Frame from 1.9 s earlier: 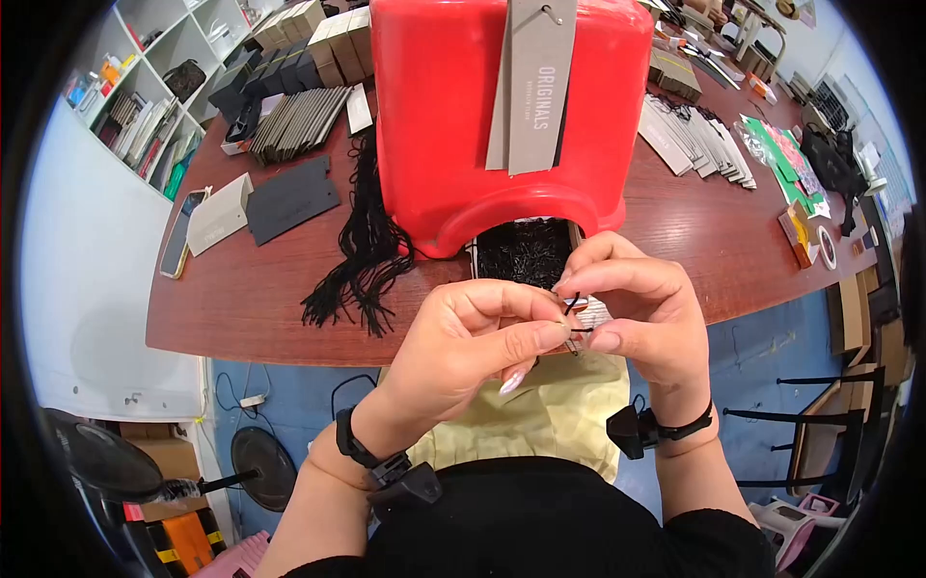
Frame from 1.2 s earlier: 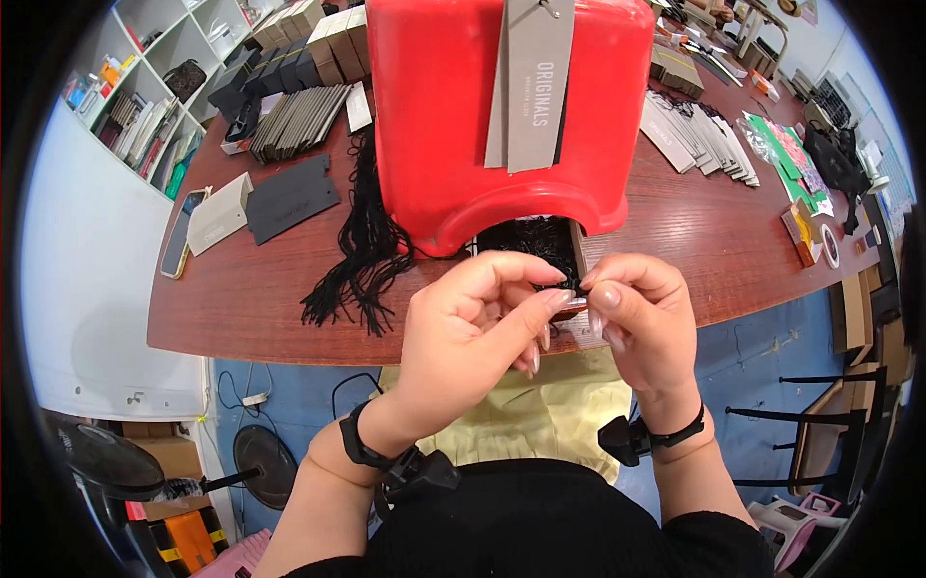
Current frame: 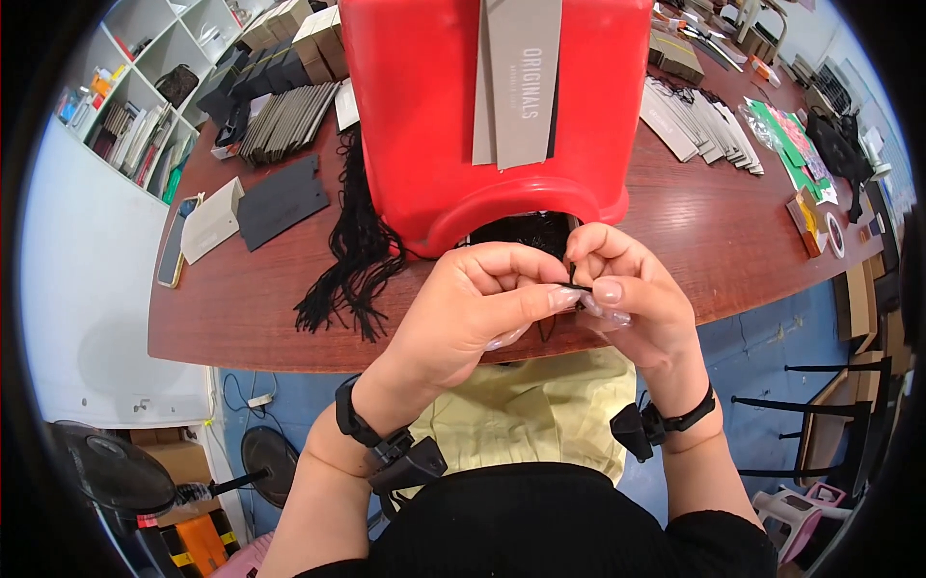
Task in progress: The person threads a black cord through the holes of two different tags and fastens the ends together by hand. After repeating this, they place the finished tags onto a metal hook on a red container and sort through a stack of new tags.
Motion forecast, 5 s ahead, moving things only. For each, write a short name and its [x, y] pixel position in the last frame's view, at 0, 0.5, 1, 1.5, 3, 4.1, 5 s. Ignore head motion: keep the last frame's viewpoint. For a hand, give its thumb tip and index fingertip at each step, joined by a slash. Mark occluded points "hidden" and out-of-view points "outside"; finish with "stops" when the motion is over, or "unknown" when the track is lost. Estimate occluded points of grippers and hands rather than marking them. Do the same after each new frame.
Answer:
black cord: [573, 285] [551, 284] [565, 313] [568, 340] [559, 282] [550, 267] [564, 266]
left hand: [561, 297]/[569, 286] [556, 291]/[558, 271] [561, 295]/[571, 280] [559, 290]/[584, 291] [540, 285]/[541, 268] [531, 288]/[523, 261] [530, 282]/[544, 256]
right hand: [598, 278]/[575, 259] [565, 283]/[575, 258] [573, 285]/[577, 268] [582, 307]/[577, 291] [573, 315]/[575, 290] [558, 282]/[551, 262] [570, 280]/[567, 264]

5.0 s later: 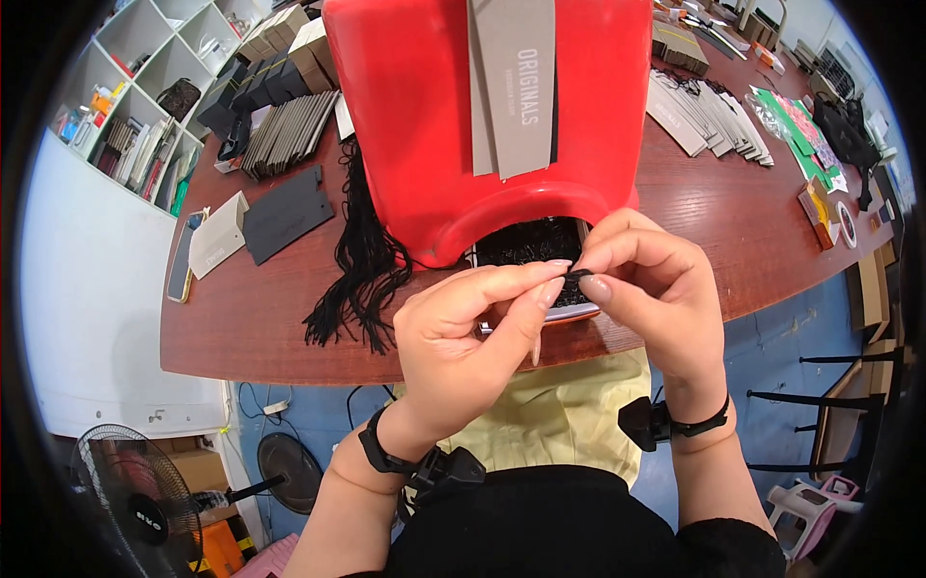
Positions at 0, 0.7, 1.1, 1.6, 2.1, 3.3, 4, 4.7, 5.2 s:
black cord: [574, 276] [559, 292] [573, 287] [567, 287] [594, 274] [621, 322] [632, 215] [587, 46] [579, 46]
gray ORIGINALS tag set: [521, 79] [521, 79] [521, 79] [521, 79] [521, 79] [521, 79] [542, 87] [543, 86] [578, 129]
left hand: [540, 294]/[553, 266] [536, 294]/[543, 266] [543, 300]/[549, 272] [544, 297]/[553, 269] [546, 304]/[556, 282] [533, 233]/[522, 190] [545, 140]/[546, 131] [531, 154]/[512, 105] [528, 192]/[521, 111]
right hand: [581, 290]/[578, 274] [580, 315]/[579, 295] [582, 293]/[583, 258] [589, 291]/[587, 271] [629, 262]/[636, 248] [591, 231]/[569, 245] [608, 165]/[603, 170] [589, 57]/[568, 83] outside/[569, 44]

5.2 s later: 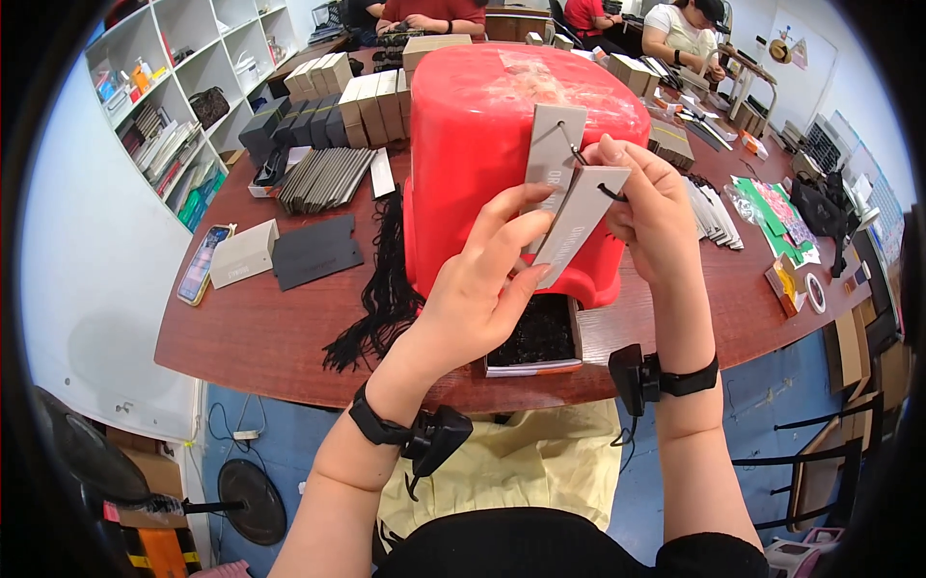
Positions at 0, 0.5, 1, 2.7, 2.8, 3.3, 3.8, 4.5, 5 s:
black cord: [587, 165] [589, 177] [648, 219] [790, 188] hidden hidden hidden hidden hidden
gray ORIGINALS tag set: [579, 224] [581, 239] [573, 291] [743, 224] [743, 172] [681, 203] hidden hidden hidden
black cord: hidden hidden hidden hidden hidden hidden hidden [455, 313] [463, 340]
red plastic stool: [518, 171] [518, 171] [518, 171] [518, 171] [518, 171] [518, 171] [518, 185] [510, 193] [517, 198]
small cardboard box of black pins: [535, 335] [535, 335] [535, 335] [535, 335] [535, 335] [535, 335] [541, 311] [525, 307] [525, 307]
left hand: [539, 266]/[544, 209] [533, 275]/[553, 232] [525, 329]/[540, 278] [567, 375]/[566, 330] [547, 371]/[547, 334] [515, 377]/[510, 347] [524, 342]/[505, 328] [441, 327]/[445, 310] [444, 349]/[438, 346]
right hand: [616, 131]/[581, 162] [590, 147]/[571, 158] [776, 169]/[770, 163] [744, 224]/[731, 243] [737, 176]/[731, 190] [667, 200]/[675, 182] [591, 289]/[593, 272] [590, 316]/[588, 306] [582, 351]/[580, 341]

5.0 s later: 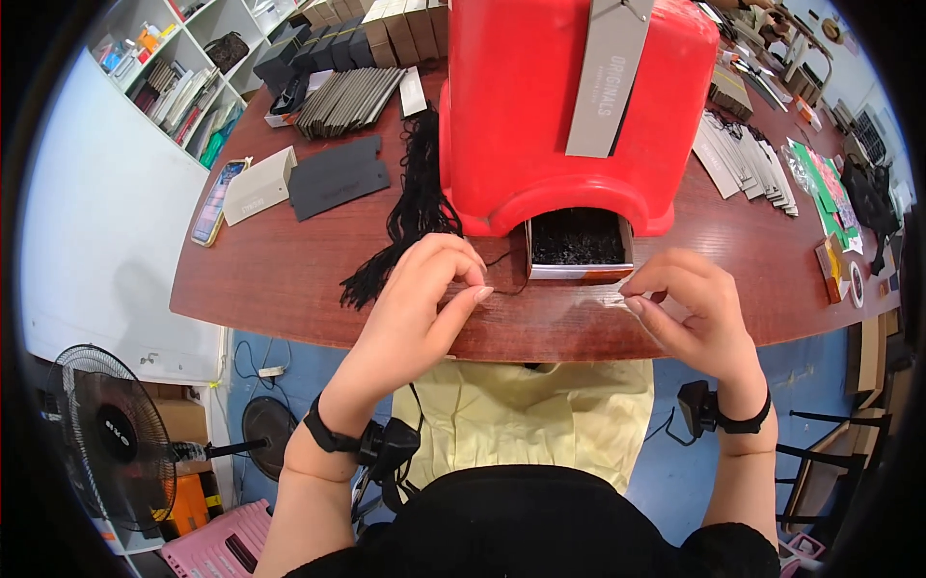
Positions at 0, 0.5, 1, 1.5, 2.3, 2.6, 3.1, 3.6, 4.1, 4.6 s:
black cord: [503, 277] [563, 310] [554, 272] [568, 290] [570, 278] [590, 250] [625, 304] [610, 358] [587, 340] [630, 338]
left hand: [480, 287]/[474, 283] [542, 295]/[553, 294] [548, 262]/[570, 231] [574, 265]/[583, 250] [594, 269]/[583, 272] [591, 264]/[585, 258] [616, 325]/[623, 320] [594, 338]/[610, 334] [572, 287]/[596, 295] [613, 350]/[626, 351]
right hand: [638, 304]/[639, 292] [623, 284]/[623, 276] [622, 270]/[619, 256] [617, 238]/[616, 233] [614, 239]/[609, 235] [608, 247]/[601, 246] [633, 283]/[581, 341] [669, 275]/[643, 316] [577, 420]/[581, 432] [653, 356]/[643, 305]

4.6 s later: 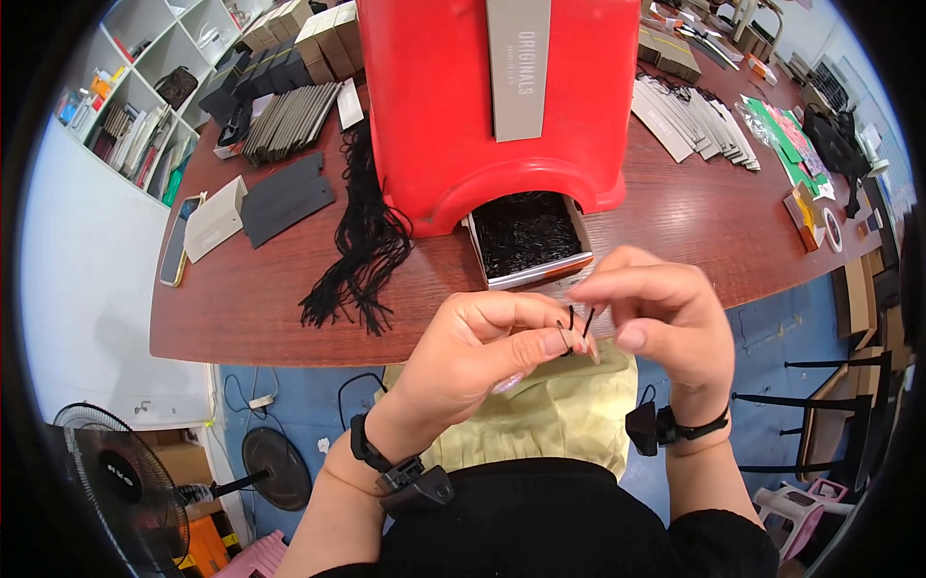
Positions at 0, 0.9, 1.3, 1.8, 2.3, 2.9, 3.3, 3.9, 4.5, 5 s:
black cord: [579, 321] [601, 285] [580, 294] [576, 306] [574, 283] [583, 248] [578, 264] [558, 265] [542, 266] [530, 268]
left hand: [561, 336]/[577, 335] [571, 316]/[569, 306] [566, 309]/[565, 269] [569, 308]/[581, 300] [564, 285]/[571, 269] [531, 275]/[512, 208] [561, 275]/[567, 262] [536, 272]/[545, 266] unknown
right hand: [606, 336]/[586, 285] [631, 266]/[620, 272] [597, 289]/[600, 286] [577, 275]/[565, 283] [584, 251]/[567, 261] [621, 230]/[618, 229] [586, 254]/[582, 244] [549, 336]/[551, 314] [547, 328]/[553, 299] [550, 342]/[543, 314]

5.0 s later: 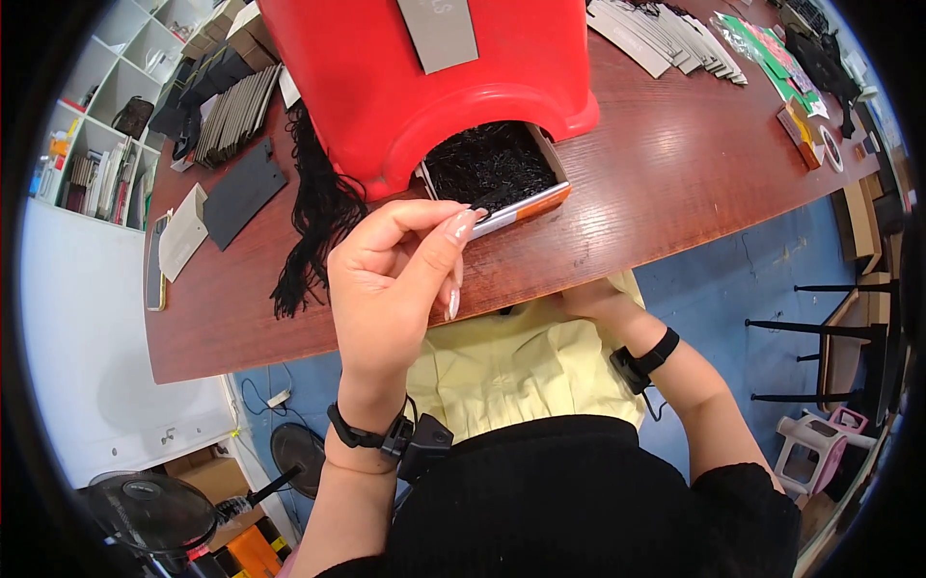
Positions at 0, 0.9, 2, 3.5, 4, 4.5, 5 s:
black cord: [489, 211] [511, 220] [436, 235] [417, 201] [476, 180] [494, 178] [496, 182]
left hand: [458, 221]/[468, 213] [487, 238]/[493, 233] [405, 248]/[410, 239] [400, 225]/[402, 211] [458, 206]/[460, 193] [491, 192]/[489, 186] [490, 196]/[488, 192]

